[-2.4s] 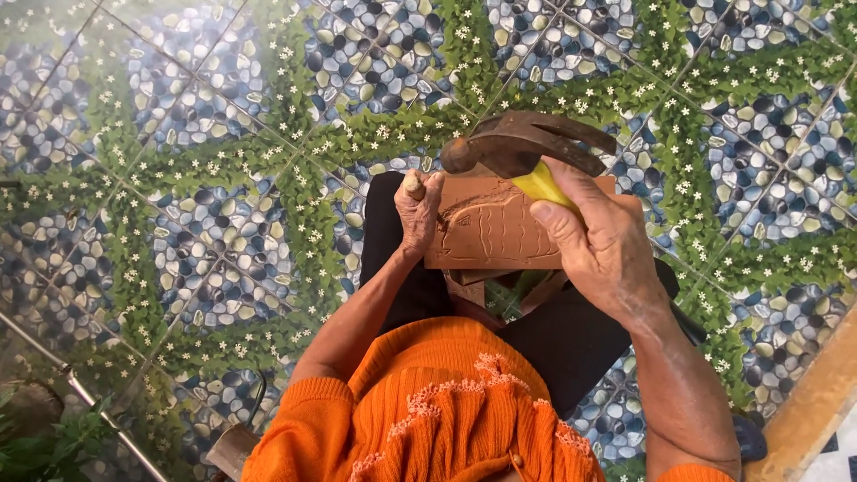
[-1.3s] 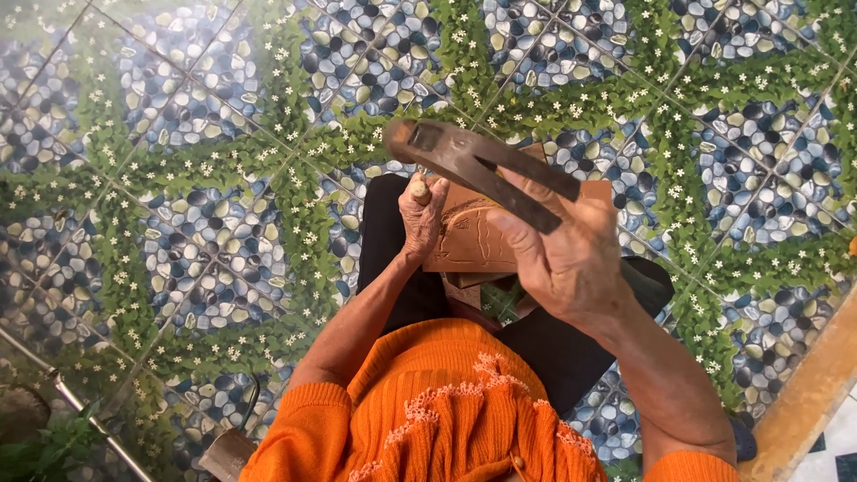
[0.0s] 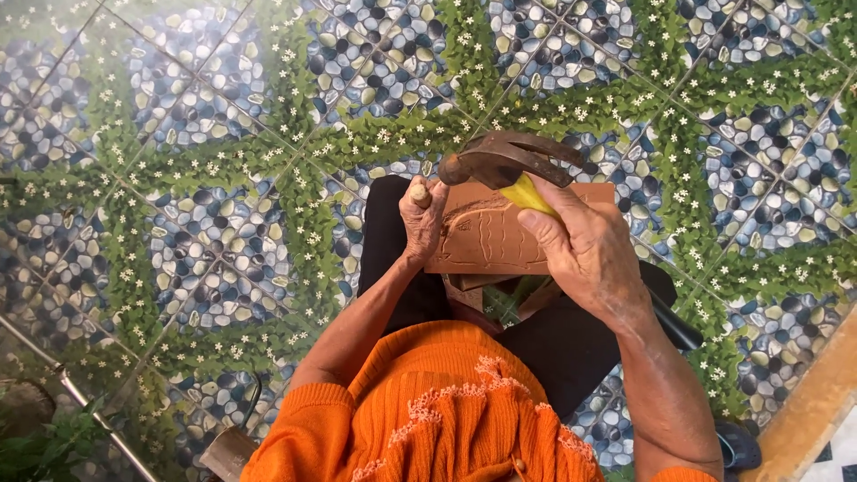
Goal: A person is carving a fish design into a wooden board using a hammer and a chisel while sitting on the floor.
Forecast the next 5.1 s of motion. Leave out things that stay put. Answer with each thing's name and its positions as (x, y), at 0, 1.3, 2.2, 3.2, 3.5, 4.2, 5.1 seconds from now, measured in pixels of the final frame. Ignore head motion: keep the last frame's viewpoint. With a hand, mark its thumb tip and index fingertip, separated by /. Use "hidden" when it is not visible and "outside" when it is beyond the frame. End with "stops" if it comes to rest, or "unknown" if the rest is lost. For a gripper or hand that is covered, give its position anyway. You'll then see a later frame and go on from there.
claw hammer with yellow and black handle: (538, 199) (501, 233) (551, 222) (550, 242) (544, 219) (543, 236) (502, 224)
chisel with wooden handle: (422, 198) (438, 211) (421, 203) (438, 208) (437, 209) (421, 205) (437, 211)
left hand: (445, 181)/(433, 204) (463, 197)/(454, 204) (442, 186)/(434, 209) (458, 195)/(438, 216) (457, 194)/(446, 212) (444, 199)/(438, 207) (458, 207)/(448, 219)
right hand: (532, 220)/(528, 180) (489, 233)/(485, 220) (546, 242)/(544, 206) (516, 237)/(514, 194) (523, 219)/(517, 188) (539, 256)/(535, 228) (488, 235)/(479, 198)

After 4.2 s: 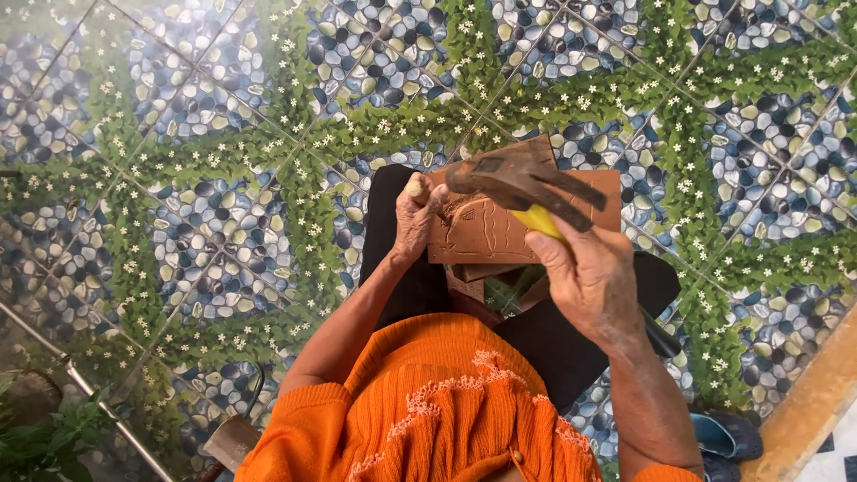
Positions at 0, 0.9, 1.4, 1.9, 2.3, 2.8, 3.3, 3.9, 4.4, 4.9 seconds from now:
claw hammer with yellow and black handle: (541, 222) (500, 211) (572, 222) (551, 231) (545, 239) (513, 219) (506, 251) (521, 225) (524, 232) (518, 237)
chisel with wooden handle: (420, 194) (437, 200) (406, 198) (417, 202) (421, 204) (424, 206) stops
left hand: (444, 188)/(438, 196) (458, 196)/(448, 209) (426, 184)/(425, 195) (435, 190)/(433, 199) (444, 189)/(438, 190) (448, 195)/(442, 198) (449, 217)/(446, 223) (455, 202)/(448, 193) (466, 196)/(459, 191) (464, 204)/(458, 193)
right hand: (537, 242)/(533, 214) (487, 222)/(478, 185) (562, 235)/(567, 197) (544, 251)/(543, 224) (521, 249)/(516, 213) (489, 225)/(475, 187) (498, 259)/(487, 229) (511, 233)/(504, 198) (517, 240)/(508, 209) (510, 239)/(499, 210)

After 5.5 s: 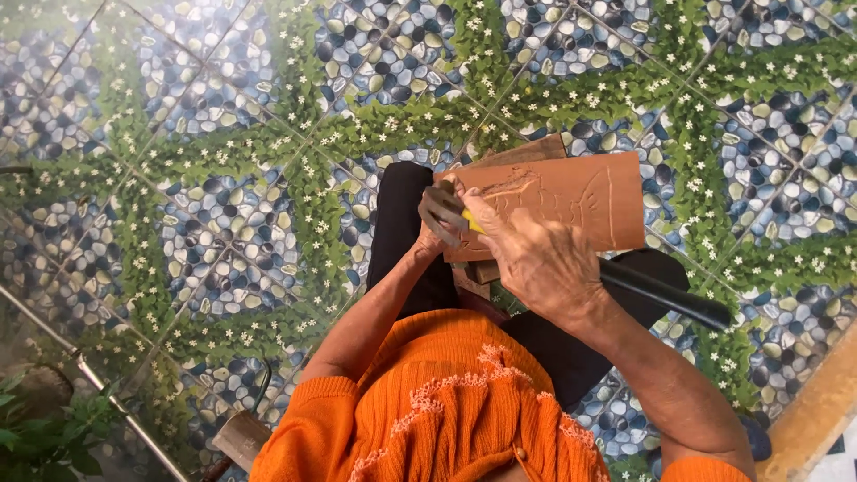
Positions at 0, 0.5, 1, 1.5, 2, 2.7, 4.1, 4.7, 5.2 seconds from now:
claw hammer with yellow and black handle: (495, 230) (500, 222) (615, 232) (606, 264) (634, 279) (629, 292) (625, 292) (620, 288) (574, 251)
chisel with wooden handle: hidden hidden (441, 275) (554, 416) (487, 297) (436, 207) (433, 203) (427, 200) (438, 194)
left hand: (475, 211)/(464, 208) (477, 210)/(469, 210) (448, 242)/(489, 265) (459, 247)/(467, 273) (457, 271)/(433, 295) (466, 189)/(444, 213) (464, 189)/(446, 214) (457, 186)/(440, 209) (472, 186)/(451, 204)
right hand: (492, 236)/(477, 200) (487, 229)/(475, 202) (607, 236)/(596, 219) (602, 263)/(590, 256) (630, 277)/(620, 268) (621, 284)/(610, 287) (616, 284)/(607, 287) (610, 282)/(603, 285) (559, 252)/(560, 253)

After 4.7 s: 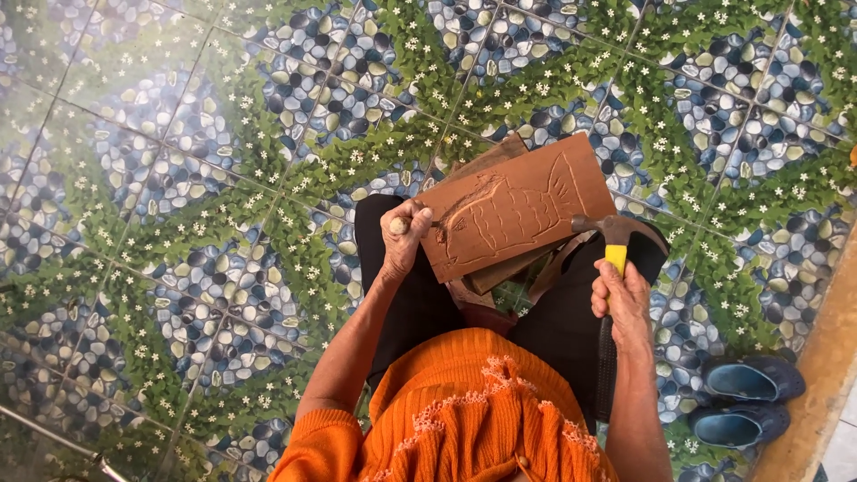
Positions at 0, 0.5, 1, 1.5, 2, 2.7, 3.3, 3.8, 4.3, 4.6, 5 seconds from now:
claw hammer with yellow and black handle: (615, 265) (559, 243) (470, 213) (463, 232) (467, 219) (523, 208) (499, 216) (460, 205) (503, 210) (569, 244) (581, 290)
chisel with wooden handle: (406, 226) (416, 217) (420, 215) hidden hidden (412, 220) (416, 220) (416, 219) (413, 219) (414, 208) (411, 221)
left hand: (432, 206)/(421, 232) (447, 202)/(430, 224) (448, 211)/(449, 205) (456, 204)/(445, 206) (456, 203)/(445, 211) (438, 201)/(427, 226) (446, 205)/(439, 218) (441, 217)/(436, 212) (438, 201)/(433, 223) (438, 193)/(432, 212) (437, 201)/(432, 226)
right hand: (604, 261)/(597, 266) (545, 247)/(547, 248) (462, 222)/(465, 204) (467, 232)/(467, 217) (466, 221)/(464, 218) (514, 220)/(513, 193) (489, 226)/(492, 208) (444, 211)/(453, 206) (492, 217)/(502, 224) (556, 252)/(555, 262) (568, 289)/(570, 297)

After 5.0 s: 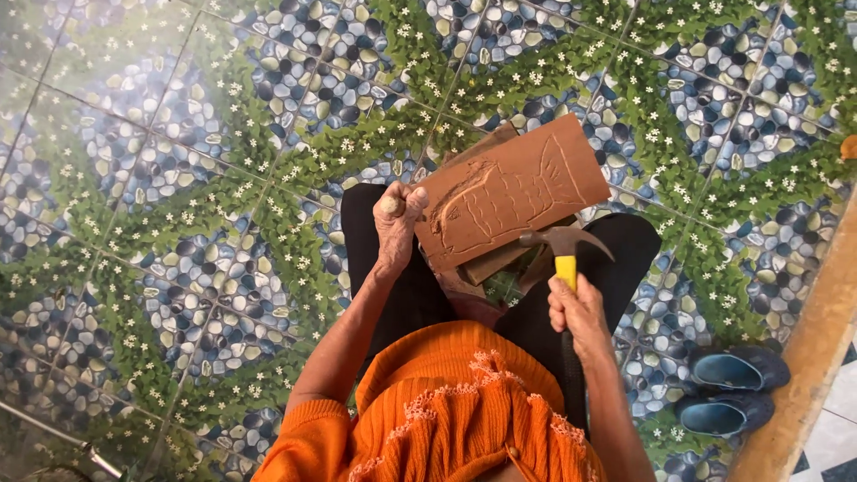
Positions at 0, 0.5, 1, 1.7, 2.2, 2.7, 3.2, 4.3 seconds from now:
claw hammer with yellow and black handle: (566, 278) (535, 271) (536, 274) (544, 245) (559, 251) (549, 246) (560, 196) (536, 274)
chisel with wooden handle: (395, 208) (433, 200) (393, 195) (389, 206) (387, 197) (382, 199) (394, 218) (459, 224)
wooden board with fish carving: (506, 193) (506, 193) (502, 194) (496, 196) (495, 194) (491, 192) (496, 177) (522, 178)
left hand: (421, 187)/(416, 212) (447, 202)/(433, 199) (442, 192)/(425, 189) (442, 196)/(424, 198) (442, 194)/(426, 194) (432, 192)/(419, 194) (443, 223)/(435, 213) (485, 210)/(456, 228)
right hand: (553, 277)/(556, 286) (521, 269)/(525, 278) (520, 269)/(519, 270) (531, 232)/(534, 231) (536, 249)/(546, 239) (531, 241)/(541, 235) (548, 195)/(558, 183) (523, 256)/(523, 259)

